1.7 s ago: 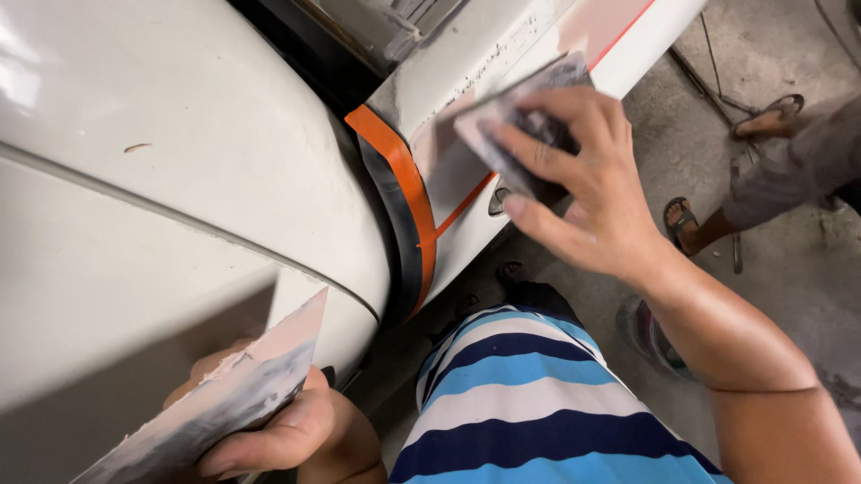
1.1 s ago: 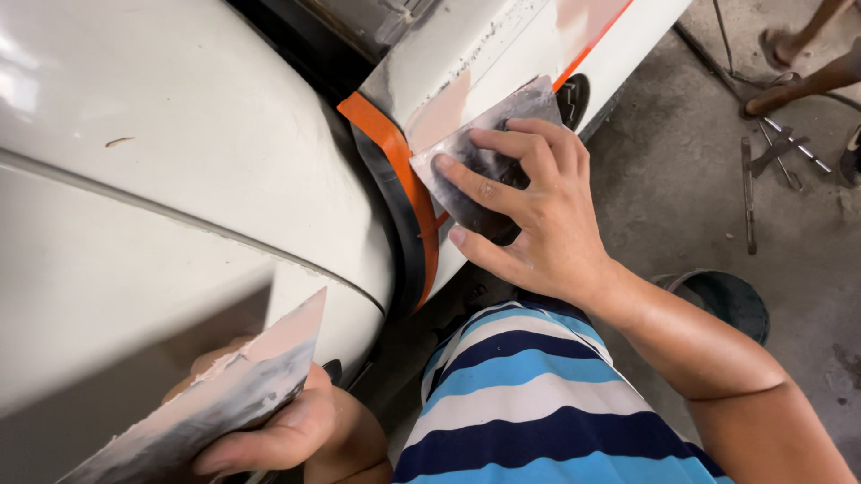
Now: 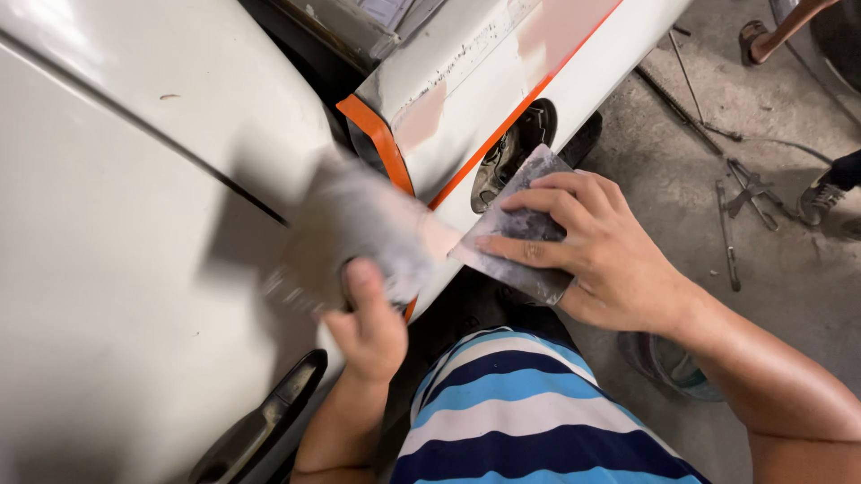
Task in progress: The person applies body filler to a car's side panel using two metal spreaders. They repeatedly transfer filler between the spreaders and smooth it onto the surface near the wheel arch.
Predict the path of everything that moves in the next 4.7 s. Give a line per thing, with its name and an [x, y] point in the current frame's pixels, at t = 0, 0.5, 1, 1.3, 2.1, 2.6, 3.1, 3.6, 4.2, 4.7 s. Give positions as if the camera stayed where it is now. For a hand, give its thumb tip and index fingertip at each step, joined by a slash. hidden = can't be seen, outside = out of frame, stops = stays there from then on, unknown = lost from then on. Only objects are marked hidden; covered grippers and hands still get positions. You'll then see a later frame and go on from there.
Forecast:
metal spreader with a thick edge of pink filler: [357, 239] [212, 328] [211, 324] [206, 317] [215, 325] [399, 218] [394, 224] [241, 302] [240, 321] [261, 325]
dark metal spreader with a thin filler smear: [522, 226] [493, 120] [494, 101] [484, 146] [472, 167] [530, 244] [519, 239] [521, 72] [513, 78] [460, 145]
left hand: [364, 261]/[381, 259] [239, 339]/[174, 301] [242, 343]/[169, 311] [245, 331]/[175, 314] [248, 341]/[176, 308] [381, 242]/[397, 206] [393, 246]/[392, 220] [268, 317]/[200, 285] [266, 339]/[199, 302] [280, 337]/[234, 275]
right hand: [563, 276]/[487, 246] [481, 154]/[471, 98] [484, 133]/[477, 77] [465, 200]/[449, 139] [459, 225]/[438, 164] [555, 292]/[494, 266] [553, 290]/[469, 256] [531, 102]/[518, 51] [525, 104]/[519, 54] [468, 184]/[457, 113]

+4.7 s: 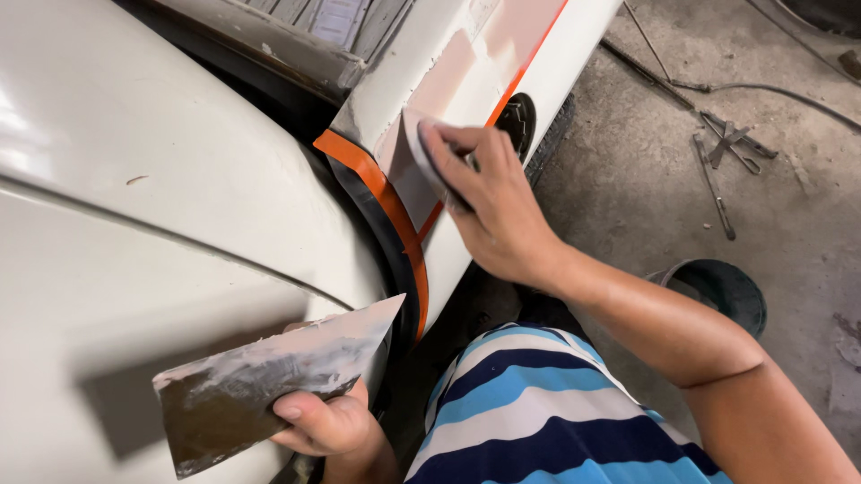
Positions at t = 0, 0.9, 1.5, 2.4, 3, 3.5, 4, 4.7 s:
metal spreader with a thick edge of pink filler: [266, 384] [256, 400] [250, 405] [370, 322] [327, 364] [340, 354] [446, 338] [419, 339]
dark metal spreader with a thin filler smear: [436, 159] [448, 93] [409, 206] [513, 236] [485, 153] [471, 186] [557, 254] [442, 152]
left hand: [289, 393]/[228, 339] [272, 406]/[202, 360] [275, 409]/[205, 371] [339, 343]/[355, 289] [329, 390]/[299, 337] [343, 386]/[327, 338] [415, 332]/[438, 288] [415, 359]/[428, 336]
right hand: [451, 195]/[427, 128] [454, 138]/[439, 70] [415, 242]/[371, 182] [551, 264]/[482, 250] [500, 180]/[476, 128] [474, 179]/[465, 163] [533, 256]/[520, 224] [439, 145]/[436, 122]

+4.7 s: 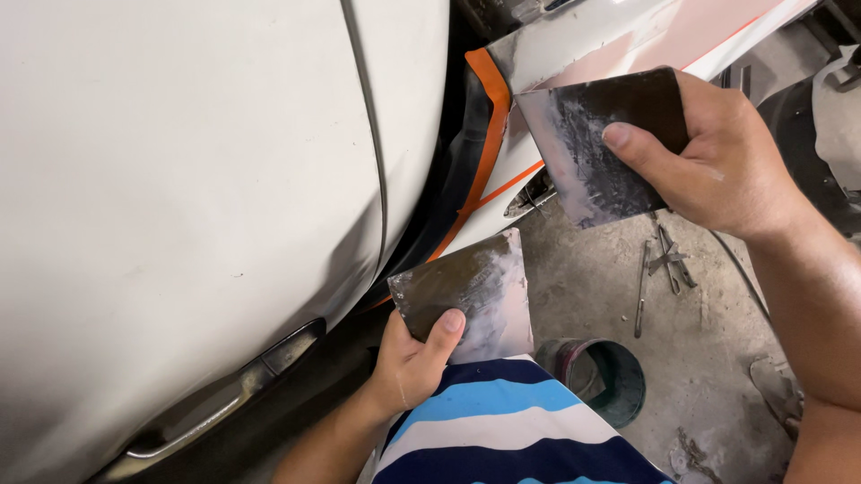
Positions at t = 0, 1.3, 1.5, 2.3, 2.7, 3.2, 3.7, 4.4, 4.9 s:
metal spreader with a thick edge of pink filler: [465, 300] [461, 298] [456, 294] [435, 288] [432, 289] [431, 291] [498, 299] [448, 285] [445, 288]
dark metal spreader with a thin filler smear: [605, 145] [584, 174] [567, 198] [553, 161] [544, 163] [613, 73] [600, 287] [638, 82] [646, 88]
left hand: [456, 315]/[471, 302] [451, 312]/[466, 297] [444, 309]/[461, 294] [422, 304]/[431, 261] [416, 304]/[429, 264] [413, 306]/[426, 269] [486, 288]/[509, 277] [428, 291]/[443, 260] [427, 293]/[441, 261]
right hand: [617, 137]/[614, 118] [593, 167]/[593, 157] [580, 197]/[569, 174] [559, 199]/[529, 147] [543, 191]/[513, 144] [613, 114]/[617, 54] [571, 271]/[582, 222] [637, 117]/[646, 66] [640, 112]/[655, 64]

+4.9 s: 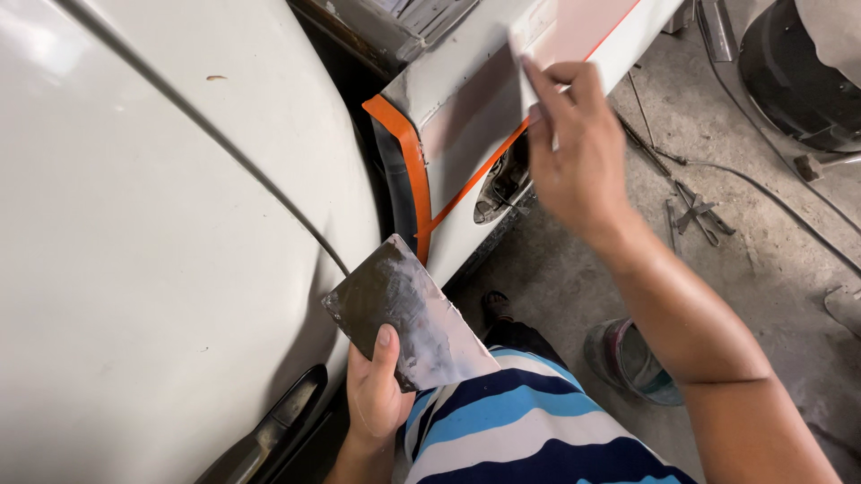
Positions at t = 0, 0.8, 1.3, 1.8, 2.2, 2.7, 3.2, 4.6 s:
metal spreader with a thick edge of pink filler: [406, 317] [397, 321] [396, 321] [386, 324] [386, 322] [382, 324] [382, 322] [245, 423]
dark metal spreader with a thin filler smear: [529, 81] [497, 242] [523, 227] [559, 166] [494, 222] [467, 203] [460, 204] [519, 189]
left hand: [386, 328]/[400, 291] [380, 331]/[395, 293] [386, 340]/[391, 295] [378, 345]/[384, 299] [378, 341]/[384, 300] [371, 345]/[375, 305] [374, 342]/[375, 305] [250, 455]/[292, 386]
right hand: [532, 104]/[529, 57] [498, 253]/[461, 214] [525, 226]/[510, 214] [578, 177]/[570, 158] [506, 221]/[496, 200] [475, 201]/[464, 187] [466, 202]/[454, 190] [544, 198]/[486, 171]

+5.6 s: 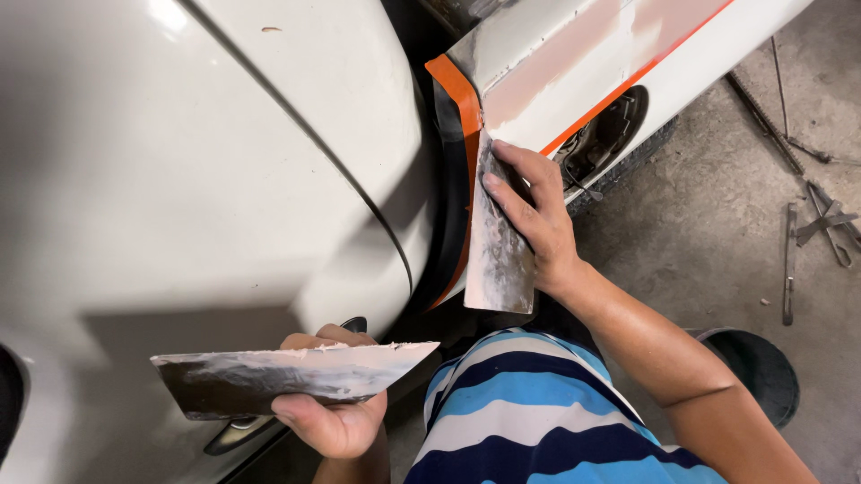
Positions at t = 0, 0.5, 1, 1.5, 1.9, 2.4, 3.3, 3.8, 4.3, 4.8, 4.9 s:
metal spreader with a thick edge of pink filler: [282, 379] [293, 379] [597, 355] [584, 369] [461, 406] [489, 338] [479, 339] [490, 344] [472, 347] [463, 342] [454, 337]
dark metal spreader with a thin filler smear: [499, 229] [503, 216] [738, 220] [704, 336] [597, 354] [507, 399] [502, 365] [504, 351] [525, 316] [514, 336] [499, 337]
left hand: [285, 403]/[315, 351] [291, 402]/[333, 354] [575, 331]/[600, 318] [568, 377]/[571, 377] [459, 418]/[461, 422] [479, 339]/[494, 344] [480, 346]/[478, 332] [488, 351]/[487, 343] [468, 345]/[473, 349] [455, 341]/[461, 335] [448, 337]/[451, 329]
right hand: [482, 215]/[484, 177] [485, 192]/[489, 150] [720, 286]/[718, 257] [690, 360]/[691, 331] [601, 363]/[599, 356] [505, 408]/[500, 404] [507, 373]/[503, 362] [509, 356]/[506, 345] [527, 313]/[532, 301] [520, 345]/[513, 323] [519, 350]/[500, 339]

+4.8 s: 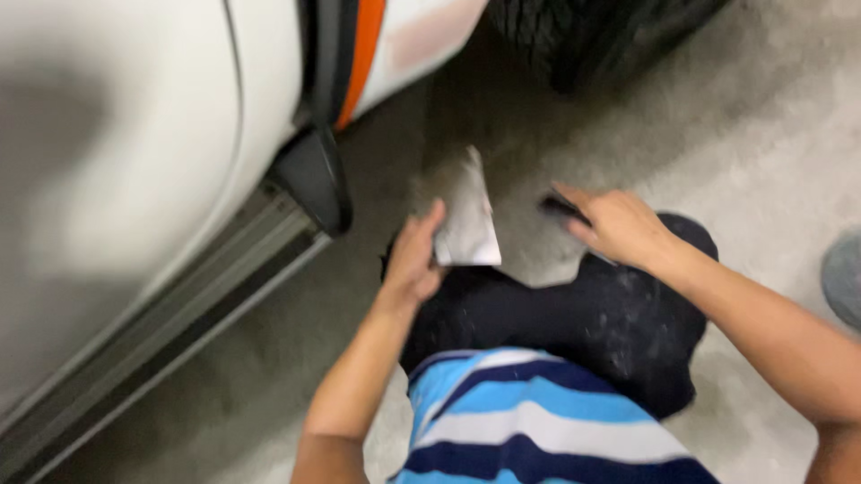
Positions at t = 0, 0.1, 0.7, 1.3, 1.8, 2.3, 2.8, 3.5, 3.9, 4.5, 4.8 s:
metal spreader with a thick edge of pink filler: [457, 212] [440, 202] [449, 224] [443, 225] [440, 227] [442, 224] [444, 228] [510, 265] [466, 198] [459, 229] [458, 256]
dark metal spreader with a thin filler smear: [565, 211] [532, 202] [555, 188] [543, 91] [516, 56] [546, 53] [540, 35] [564, 219] [593, 222] [636, 77] outside
left hand: [441, 206]/[456, 201] [426, 198]/[436, 191] [430, 221]/[440, 213] [425, 226]/[434, 216] [422, 226]/[430, 216] [422, 224]/[430, 214] [422, 223]/[430, 216] [507, 240]/[503, 238] [448, 198]/[459, 194] [443, 222]/[432, 227] [441, 248]/[445, 243]
right hand: [575, 228]/[564, 186] [575, 230]/[535, 206] [564, 181]/[566, 161] [497, 150]/[515, 92] [460, 105]/[465, 48] [482, 107]/[497, 46] [472, 82]/[490, 20] [582, 195]/[592, 181] [595, 239]/[611, 215] [645, 106]/[659, 62] outside

